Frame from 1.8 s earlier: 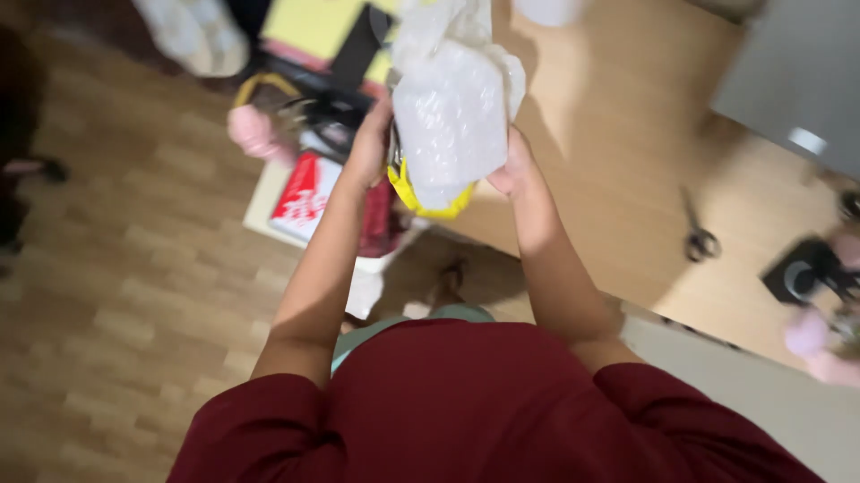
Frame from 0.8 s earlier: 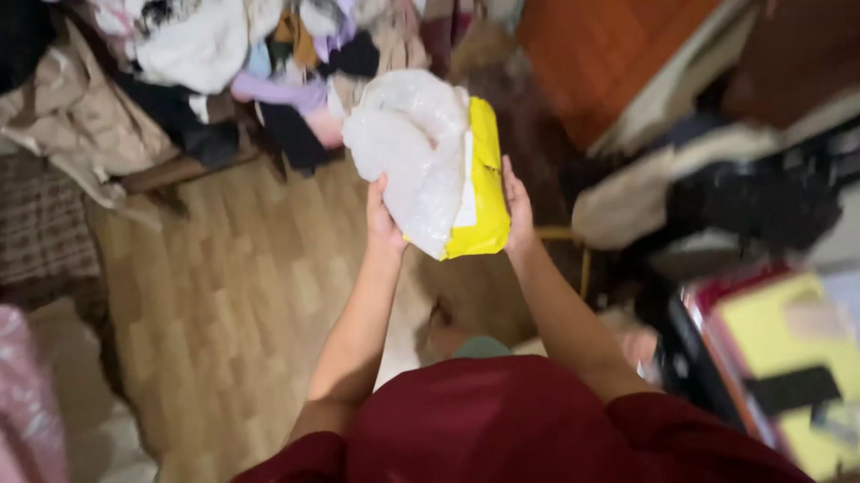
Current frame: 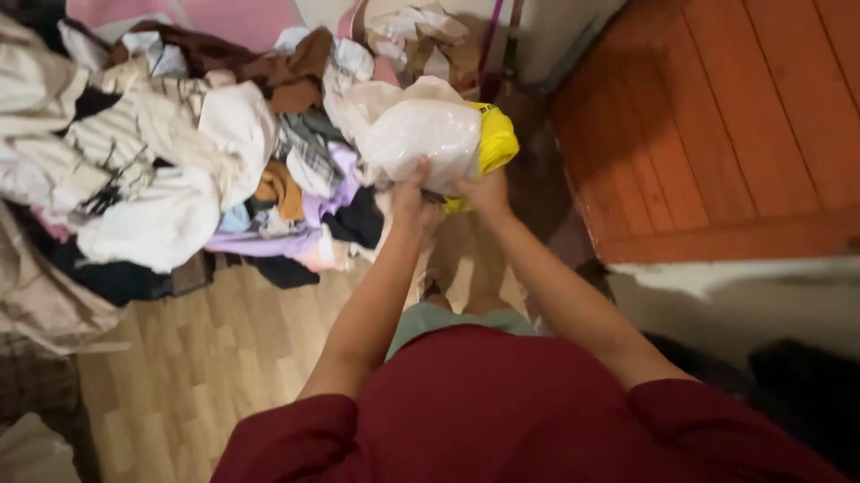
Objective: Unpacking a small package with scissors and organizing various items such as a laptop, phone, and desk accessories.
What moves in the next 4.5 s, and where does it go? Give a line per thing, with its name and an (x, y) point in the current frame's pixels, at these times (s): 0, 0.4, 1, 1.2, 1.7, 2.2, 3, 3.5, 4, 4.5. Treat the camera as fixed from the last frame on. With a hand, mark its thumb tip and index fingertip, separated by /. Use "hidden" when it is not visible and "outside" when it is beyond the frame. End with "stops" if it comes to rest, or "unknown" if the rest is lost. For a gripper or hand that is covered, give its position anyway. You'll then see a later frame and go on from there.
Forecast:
white and yellow plastic packaging: (437, 142) (415, 41) (391, 32) (391, 44) (400, 16) (400, 16) hidden hidden hidden hidden
left hand: (421, 159)/(415, 147) (414, 94)/(412, 103) (401, 66)/(385, 56) (401, 76)/(395, 69) (415, 61)/(407, 53) (351, 226)/(341, 222) outside outside outside outside
right hand: (448, 173)/(471, 137) (449, 50)/(455, 18) (426, 62)/(409, 40) (431, 66)/(414, 52) (431, 59)/(422, 35) (365, 219)/(352, 218) outside outside outside outside

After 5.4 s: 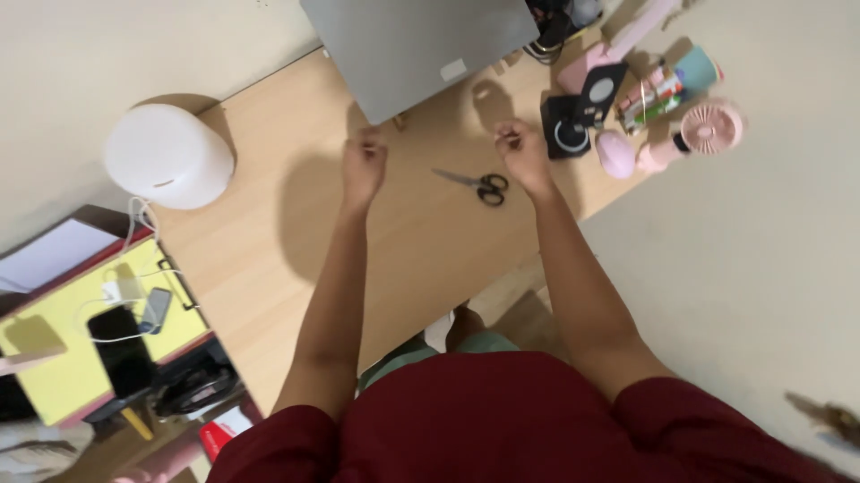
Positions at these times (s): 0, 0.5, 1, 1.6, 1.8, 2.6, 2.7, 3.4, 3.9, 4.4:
silver laptop with wooden stand: (419, 40) (421, 37) (410, 61) (294, 230) (296, 233) (309, 260) (326, 260) outside outside outside
left hand: (378, 141)/(370, 127) (360, 76)/(356, 81) (355, 131)/(340, 125) (257, 304)/(235, 295) (249, 307)/(230, 295) (226, 297)/(235, 284) (237, 288)/(246, 278) (554, 430)/(552, 411) outside outside
right hand: (498, 136)/(497, 125) (520, 7)/(524, 14) (517, 39)/(501, 47) (402, 178)/(389, 181) (408, 191)/(398, 193) (418, 210)/(408, 211) (450, 231)/(440, 231) outside outside outside

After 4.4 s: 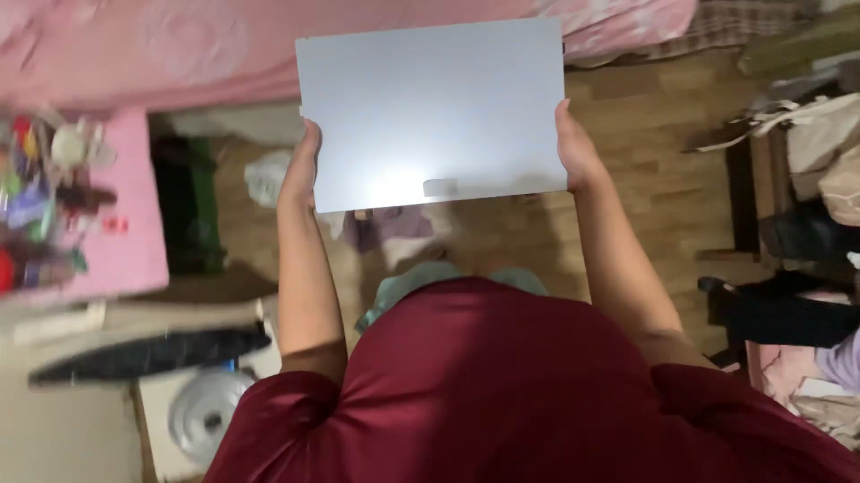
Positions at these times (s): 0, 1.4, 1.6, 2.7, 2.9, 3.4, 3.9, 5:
silver laptop with wooden stand: (434, 115) outside stops
left hand: (307, 120)/(335, 117) outside outside outside outside outside outside outside
right hand: (565, 102)/(535, 108) outside outside outside outside outside outside unknown

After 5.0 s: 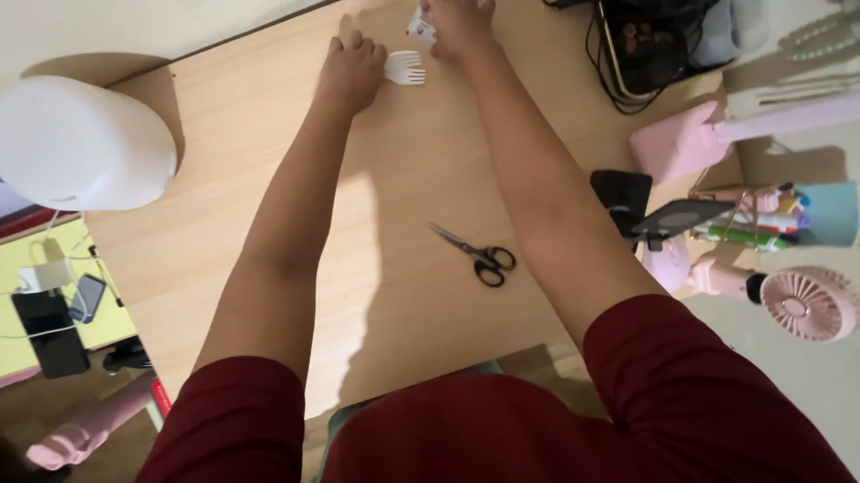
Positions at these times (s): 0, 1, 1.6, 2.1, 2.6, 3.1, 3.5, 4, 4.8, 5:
white plastic forks: (395, 67) outside outside outside outside outside hidden hidden hidden hidden
left hand: (371, 72)/(376, 55) (520, 479)/(497, 481) outside outside outside outside outside outside outside outside

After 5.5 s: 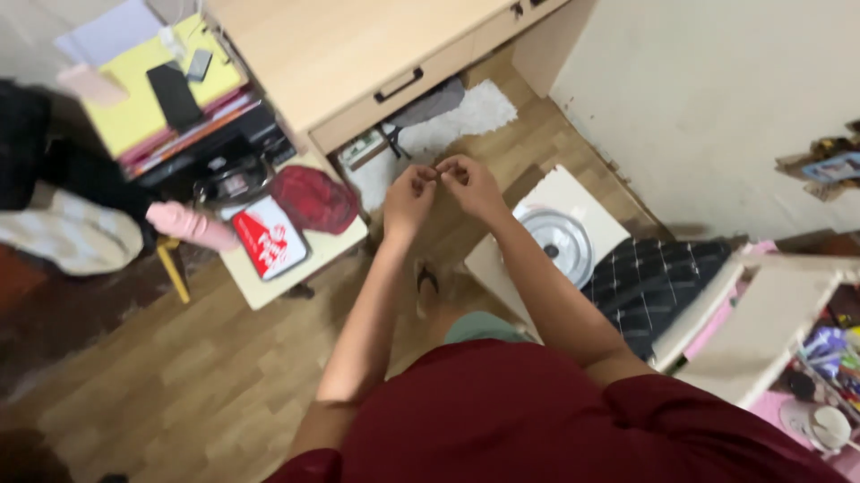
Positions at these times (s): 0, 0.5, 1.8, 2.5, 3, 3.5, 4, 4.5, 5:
black phone stand: hidden outside hidden (644, 174) (630, 194) (668, 62) hidden hidden hidden
black-handled scissors: outside outside outside (577, 107) (594, 147) outside outside outside outside
left hand: (429, 178)/(430, 169) (440, 43)/(437, 42) outside (601, 95)/(619, 71) (614, 139)/(638, 114) outside outside outside outside
right hand: (445, 175)/(443, 168) (470, 45)/(470, 41) unknown

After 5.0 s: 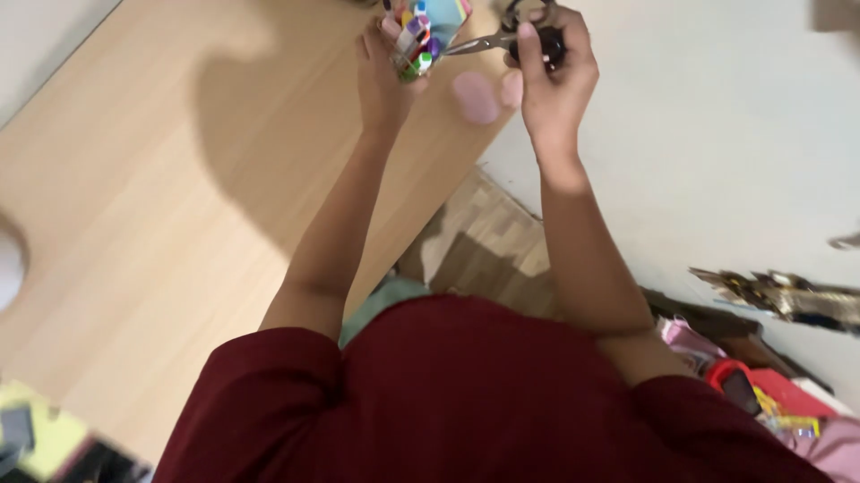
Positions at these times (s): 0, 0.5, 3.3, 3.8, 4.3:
black-handled scissors: (511, 39) (366, 104) hidden hidden hidden
pen holder with pens: (419, 35) (341, 127) hidden hidden (345, 139)
left hand: (429, 69)/(380, 19) (366, 152)/(307, 128) unknown
right hand: (524, 27)/(531, 19) (355, 108)/(362, 93) unknown

